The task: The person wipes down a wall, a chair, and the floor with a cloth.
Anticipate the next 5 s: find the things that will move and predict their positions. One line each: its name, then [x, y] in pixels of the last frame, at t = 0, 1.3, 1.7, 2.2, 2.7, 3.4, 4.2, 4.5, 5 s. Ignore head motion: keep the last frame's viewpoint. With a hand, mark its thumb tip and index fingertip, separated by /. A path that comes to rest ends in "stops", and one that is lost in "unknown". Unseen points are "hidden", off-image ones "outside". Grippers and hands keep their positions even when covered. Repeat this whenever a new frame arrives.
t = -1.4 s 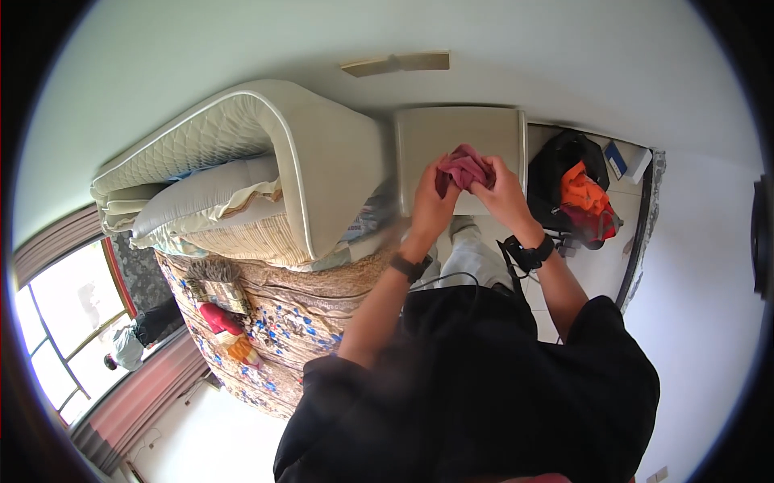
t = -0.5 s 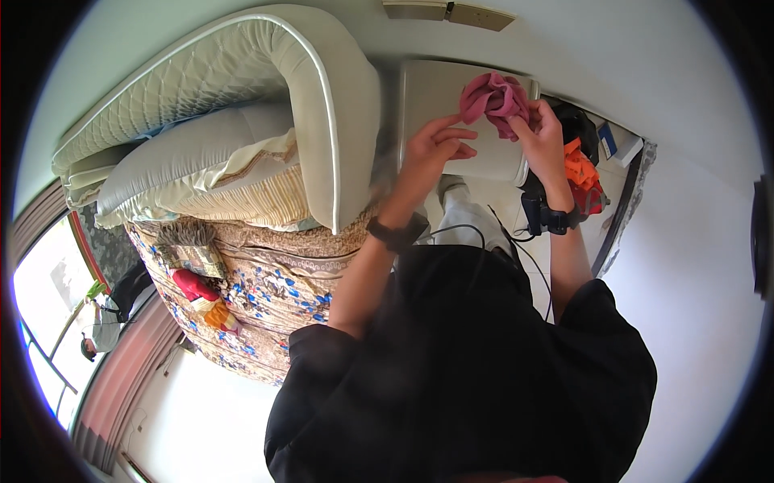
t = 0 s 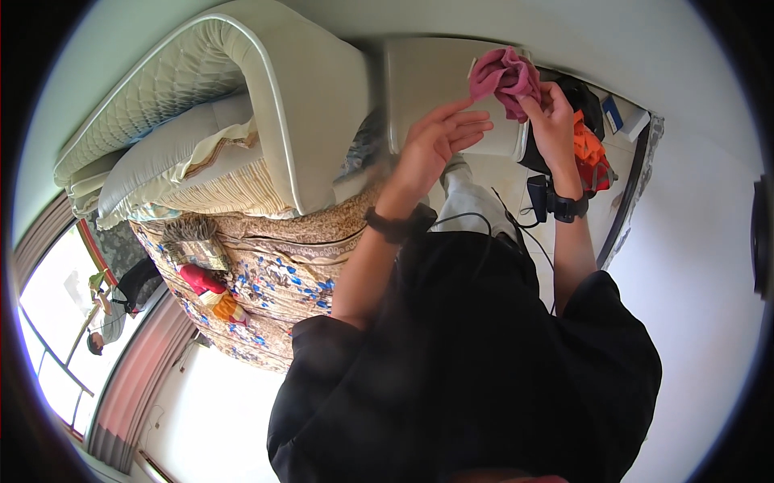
pink cloth: [504, 80] [473, 69] [449, 0] [449, 6] [434, 7] [432, 0] outside outside outside
left hand: [452, 122]/[471, 100] [462, 68]/[455, 50] [437, 8]/outside [436, 10]/[426, 4] [426, 15]/[417, 7] [425, 10]/outside outside unknown
right hand: [520, 93]/[526, 86] [482, 66]/[479, 70] [451, 3]/[461, 0] [454, 6]/[462, 4] [441, 12]/[452, 11] [440, 4]/[449, 2] outside outside outside

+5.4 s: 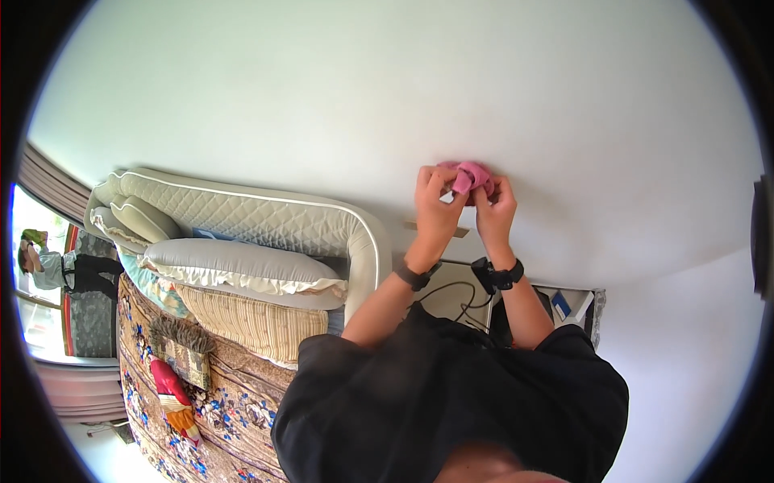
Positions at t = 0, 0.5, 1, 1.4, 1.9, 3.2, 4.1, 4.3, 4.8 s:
pink cloth: [470, 178] [496, 190] [490, 218] [472, 251] [421, 375] [390, 405] [454, 342] [436, 343] [381, 329]
left hand: [464, 183]/[458, 171] [485, 194]/[480, 185] [481, 221]/[478, 206] [490, 257]/[472, 224] [417, 387]/[423, 377] [417, 410]/[408, 409] [468, 341]/[463, 334] [438, 348]/[439, 322] [366, 334]/[375, 318]
right hand: [476, 182]/[480, 183] [500, 191]/[504, 188] [493, 217]/[496, 220] [480, 303]/[477, 277] [497, 395]/[491, 388] [471, 403]/[475, 395] [451, 366]/[447, 342] [436, 342]/[439, 333] [384, 339]/[389, 326]

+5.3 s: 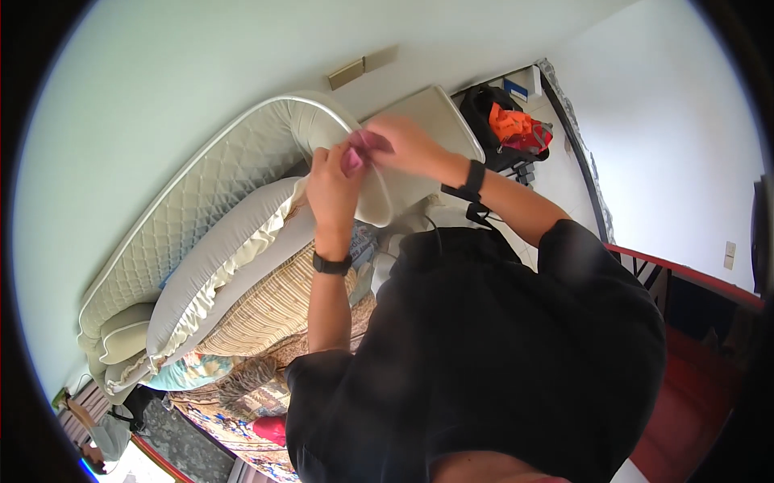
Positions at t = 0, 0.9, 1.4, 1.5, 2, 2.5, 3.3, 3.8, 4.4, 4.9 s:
pink cloth: [362, 150] [372, 159] [423, 238] [439, 227] [582, 183] [628, 174] [683, 149] [690, 139] [701, 141] [686, 122]
left hand: [359, 160]/[350, 144] [371, 165]/[359, 155] [426, 243]/[417, 231] [437, 232]/[428, 219] [582, 199]/[577, 166] [628, 187]/[629, 169] [677, 147]/[685, 144] [683, 136]/[690, 133] [696, 134]/[703, 134] [676, 116]/[682, 113]
right hand: [368, 154]/[368, 140] [383, 165]/[380, 154] [430, 238]/[432, 230] [447, 226]/[446, 219] [585, 190]/[585, 171] [629, 188]/[636, 176] [680, 154]/[688, 148] [689, 142]/[697, 139] [697, 139]/[706, 139] [687, 123]/[695, 123]

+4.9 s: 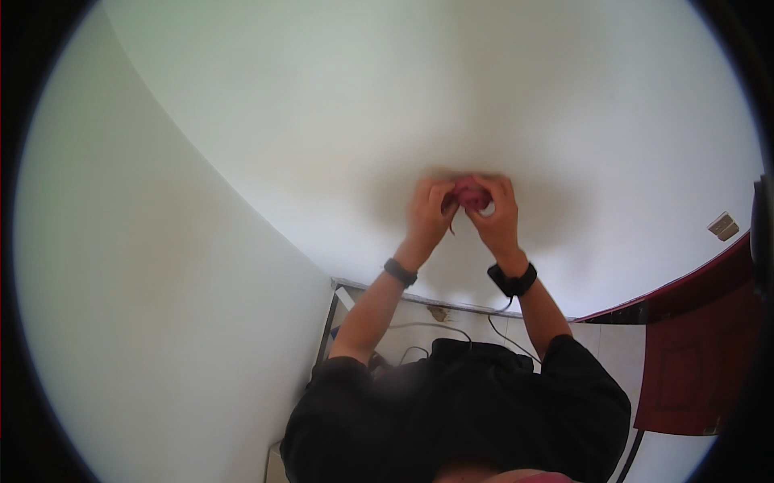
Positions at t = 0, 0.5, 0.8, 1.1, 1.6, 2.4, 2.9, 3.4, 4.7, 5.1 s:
pink cloth: [469, 193] [523, 214] [489, 189] [514, 166] [522, 211] [461, 242] [284, 297] [281, 250] [272, 228] [248, 226]
left hand: [453, 202]/[451, 186] [509, 220]/[505, 207] [484, 195]/[473, 178] [494, 172]/[491, 156] [503, 214]/[504, 200] [445, 250]/[444, 239] [289, 305]/[261, 312] [280, 264]/[259, 259] [263, 240]/[251, 229] [242, 240]/[229, 233]
right hand: [470, 202]/[477, 177] [519, 224]/[526, 202] [497, 199]/[500, 169] [517, 178]/[520, 143] [526, 213]/[528, 193] [467, 248]/[468, 228] [299, 291]/[280, 279] [289, 258]/[282, 231] [276, 235]/[271, 215] [256, 235]/[250, 216]

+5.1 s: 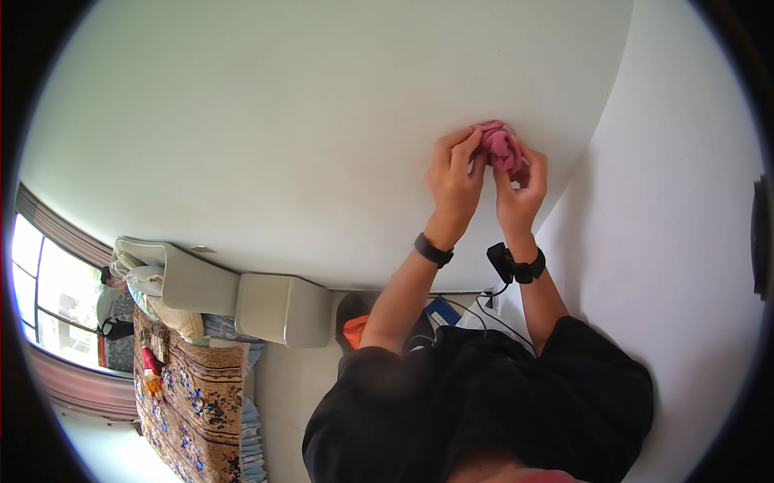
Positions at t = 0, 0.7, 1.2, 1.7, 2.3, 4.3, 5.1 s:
pink cloth: [499, 146] [472, 141] [513, 153] [511, 154] [526, 188] [462, 110] [427, 207]
left hand: [480, 148]/[479, 129] [454, 144]/[451, 126] [497, 152]/[503, 135] [492, 157]/[503, 136] [517, 191]/[522, 172] [439, 109]/[441, 90] [417, 210]/[415, 197]
right hand: [495, 162]/[510, 142] [472, 150]/[481, 132] [507, 165]/[516, 153] [504, 166]/[515, 156] [515, 187]/[526, 190] [455, 119]/[468, 110] [429, 211]/[435, 201]

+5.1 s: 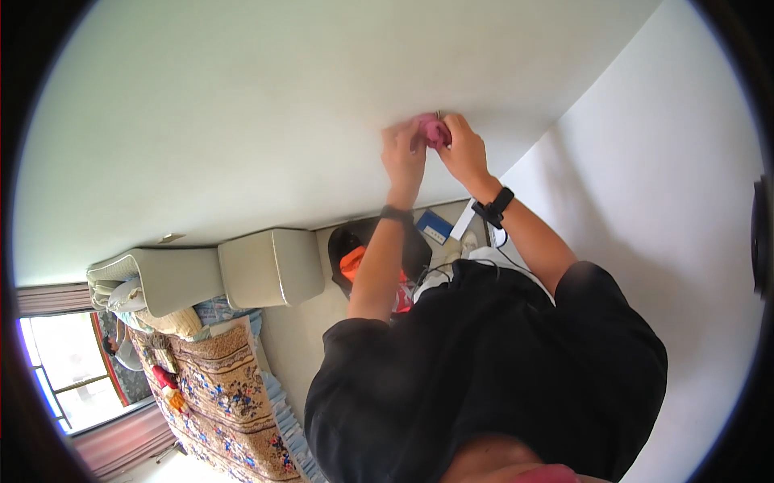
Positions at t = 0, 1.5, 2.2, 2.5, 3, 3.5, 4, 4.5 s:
pink cloth: [432, 130] [644, 273] [640, 405] [620, 459] [609, 395] [634, 440] [611, 342] [662, 257]
left hand: [418, 135]/[416, 121] [637, 250]/[655, 243] [646, 389]/[662, 389] [632, 445]/[636, 460] [611, 374]/[623, 387] [637, 422]/[649, 431] [608, 326]/[624, 326] [656, 234]/[675, 234]
right hand: [435, 135]/[441, 123] [633, 284]/[661, 280] [624, 412]/[646, 416] [616, 443]/[624, 456] [599, 391]/[618, 398] [627, 430]/[640, 443] [604, 346]/[618, 349] [645, 266]/[660, 273]

